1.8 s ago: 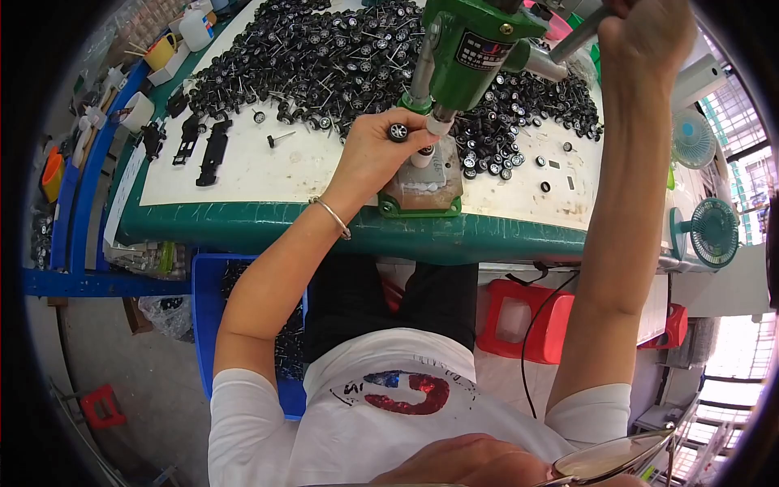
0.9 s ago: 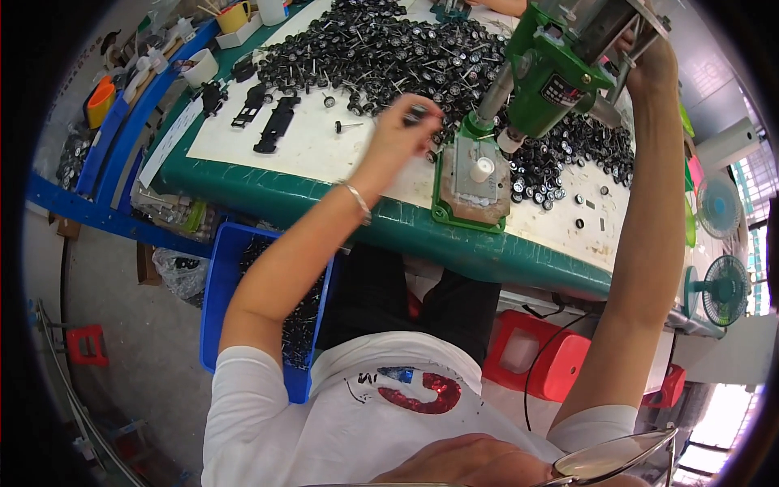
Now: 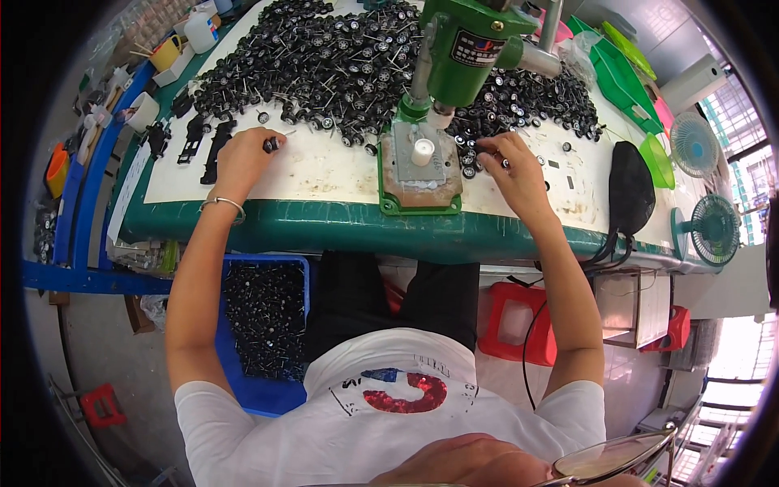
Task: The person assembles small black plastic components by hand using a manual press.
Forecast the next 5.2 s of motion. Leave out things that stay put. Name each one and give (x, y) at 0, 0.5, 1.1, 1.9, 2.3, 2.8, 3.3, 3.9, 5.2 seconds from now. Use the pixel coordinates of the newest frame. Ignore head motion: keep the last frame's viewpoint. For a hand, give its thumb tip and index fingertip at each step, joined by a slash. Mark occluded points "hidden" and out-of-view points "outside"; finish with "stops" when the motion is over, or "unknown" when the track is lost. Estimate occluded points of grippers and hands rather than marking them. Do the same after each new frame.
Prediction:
metal press lever: (551, 24) (551, 24) (551, 24) (547, 16) (553, 26) (570, 48) (549, 22) stops
bunch of black wheel axles: (270, 145) (260, 134) (265, 132) (401, 127) (399, 127) (401, 133) (381, 116) (347, 145) (390, 129)
black wheel with metal axle: (286, 135) (270, 130) (281, 132) hidden hidden hidden hidden hidden hidden
small black wheel: (480, 150) (421, 146) (421, 148) (421, 148) (421, 148) (421, 148) hidden hidden hidden
left hand: (273, 149)/(279, 141) (281, 134)/(280, 131) (281, 142)/(269, 138) (432, 136)/(431, 125) (431, 137)/(431, 125) (428, 140)/(426, 131) (401, 117)/(403, 114) (363, 153)/(357, 143) (417, 142)/(417, 130)
right hand: (480, 159)/(479, 146) (437, 156)/(427, 141) (507, 117)/(499, 100) outside unknown

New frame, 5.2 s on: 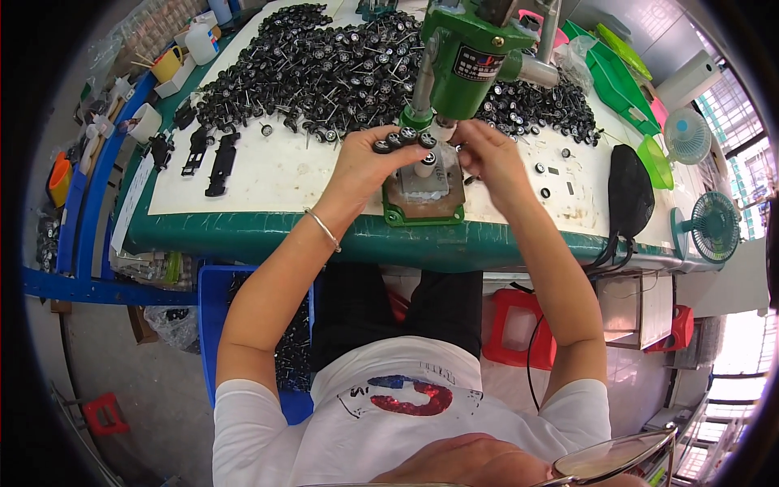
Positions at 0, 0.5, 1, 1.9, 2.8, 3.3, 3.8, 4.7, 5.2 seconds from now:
metal press lever: (549, 30) (555, 29) (560, 42) (552, 27) (547, 35) (547, 35) (547, 35) (551, 33) (558, 48)
bunch of black wheel axles: (397, 140) (411, 132) (409, 136) (376, 122) (315, 128) (343, 140) (384, 133) (410, 132) (408, 136)
small black wheel: hidden hidden hidden hidden (469, 175) (432, 150) (427, 153) (430, 160) (430, 160)
left hand: (423, 153)/(423, 141) (435, 146)/(433, 132) (438, 150)/(435, 134) (398, 124)/(397, 123) (344, 134)/(343, 134) (368, 142)/(378, 136) (411, 143)/(411, 137) (437, 148)/(436, 135) (433, 153)/(432, 137)
right hand: (464, 127)/(453, 125) outside unknown

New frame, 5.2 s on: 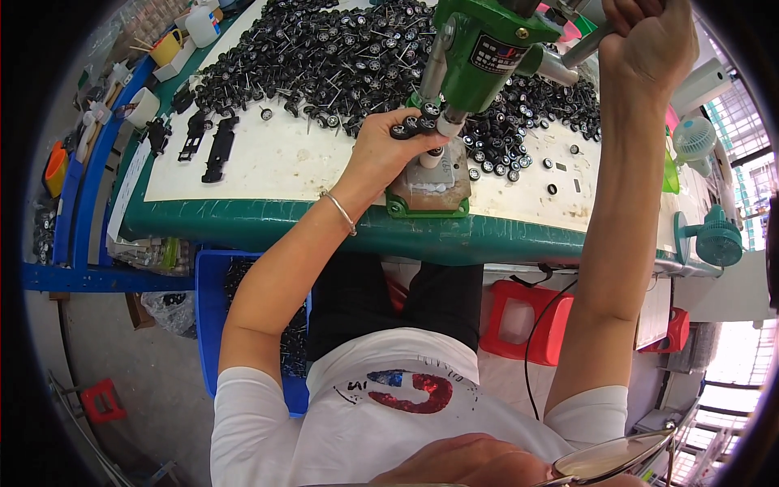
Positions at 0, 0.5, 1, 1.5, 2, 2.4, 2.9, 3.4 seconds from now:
metal press lever: (587, 45) (585, 40) (593, 59) (574, 24) (569, 29) stops
bunch of black wheel axles: (413, 124) (414, 123) (414, 127) (346, 119) (360, 144) (314, 143) (311, 139) (341, 135)
small black wheel: hidden hidden hidden hidden (471, 172) (476, 173) (444, 146) (430, 148)
left hand: (439, 143)/(438, 126) (443, 141)/(440, 126) (441, 143)/(436, 128) (377, 118)/(372, 123) (367, 154)/(360, 139) (334, 150)/(321, 149) (333, 144)/(324, 131) (356, 121)/(368, 113)

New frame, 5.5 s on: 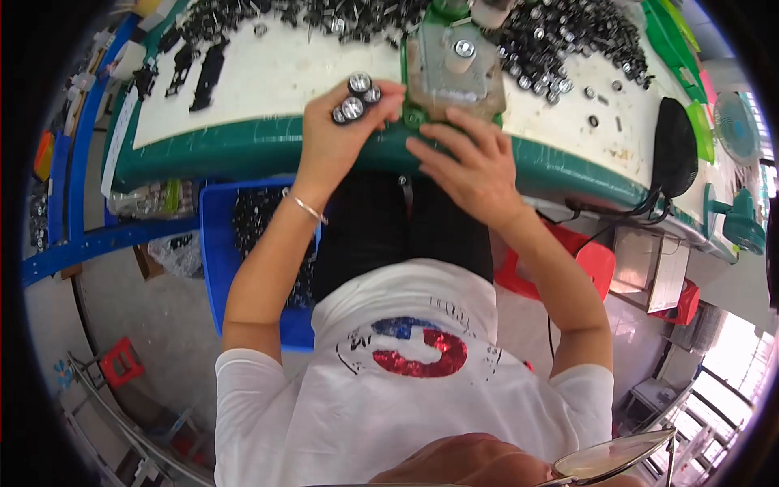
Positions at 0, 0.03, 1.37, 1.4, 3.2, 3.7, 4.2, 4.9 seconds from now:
bunch of black wheel axles: (355, 100) (353, 106) (343, 100) (342, 102) (428, 23) stops
left hand: (399, 100)/(401, 91) (397, 103)/(399, 93) (385, 107)/(391, 99) (387, 110)/(393, 102) (474, 45)/(464, 32) (471, 52)/(465, 34) (470, 55)/(463, 37) (463, 37)/(461, 36)
right hand: (435, 171)/(419, 152) (435, 169)/(419, 150) (400, 233)/(404, 222) (401, 237)/(401, 225) unknown

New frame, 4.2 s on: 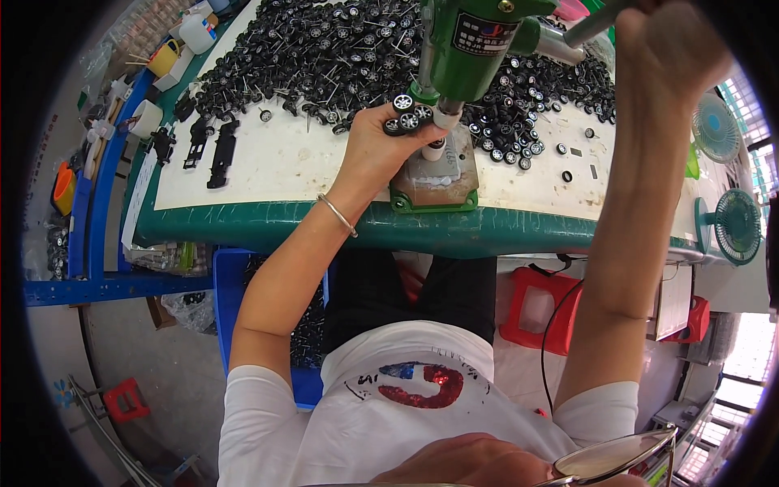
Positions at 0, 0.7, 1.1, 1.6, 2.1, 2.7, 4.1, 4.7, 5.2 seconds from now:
metal press lever: hidden outside outside (569, 8) stops
bunch of black wheel axles: (408, 117) (408, 112) (245, 252) hidden hidden hidden hidden hidden hidden
black wheel with metal axle: hidden hidden hidden hidden (356, 120) (353, 161) (366, 126) (381, 128) (434, 124)
small black wheel: hidden hidden hidden hidden (478, 130) (369, 175) hidden hidden hidden
small black wheel: hidden hidden hidden hidden hidden hidden (478, 130) (435, 140) (439, 142)
left hand: (443, 136)/(436, 119) (435, 121)/(434, 118) (264, 267)/(258, 246) (339, 153)/(341, 137) (353, 121)/(349, 124) (335, 153)/(347, 164) (369, 138)/(375, 133) (382, 141)/(386, 135) (430, 139)/(431, 129)

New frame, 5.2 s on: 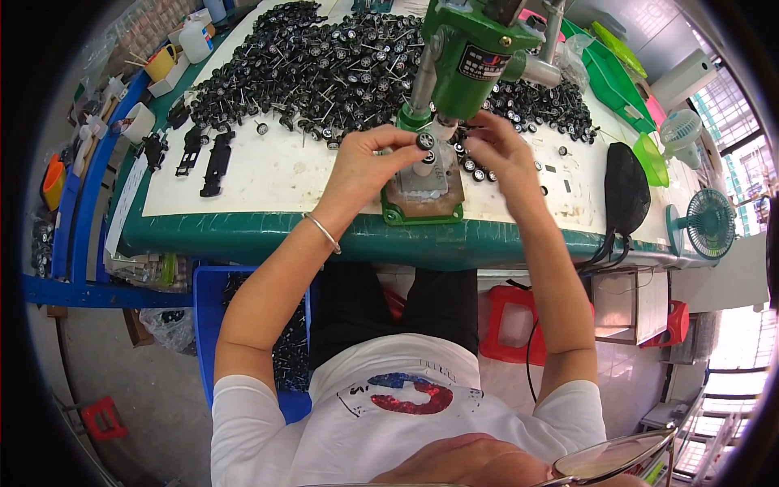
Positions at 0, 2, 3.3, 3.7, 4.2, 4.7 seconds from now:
black wheel with metal axle: (425, 141) (391, 120) (328, 150) (337, 156) (377, 147) (403, 139)
small black wheel: (428, 157) (410, 144) hidden hidden hidden hidden
black wheel with metal axle: hidden hidden (362, 142) (375, 146) (417, 140) hidden
left hand: (421, 155)/(421, 146) (405, 130)/(405, 116) (362, 153)/(363, 147) (372, 156)/(373, 150) (414, 151)/(415, 144) (442, 146)/(440, 137)
right hand: (471, 140)/(473, 113) outside (443, 155)/(441, 140) (432, 167)/(431, 152) (461, 142)/(460, 120) outside

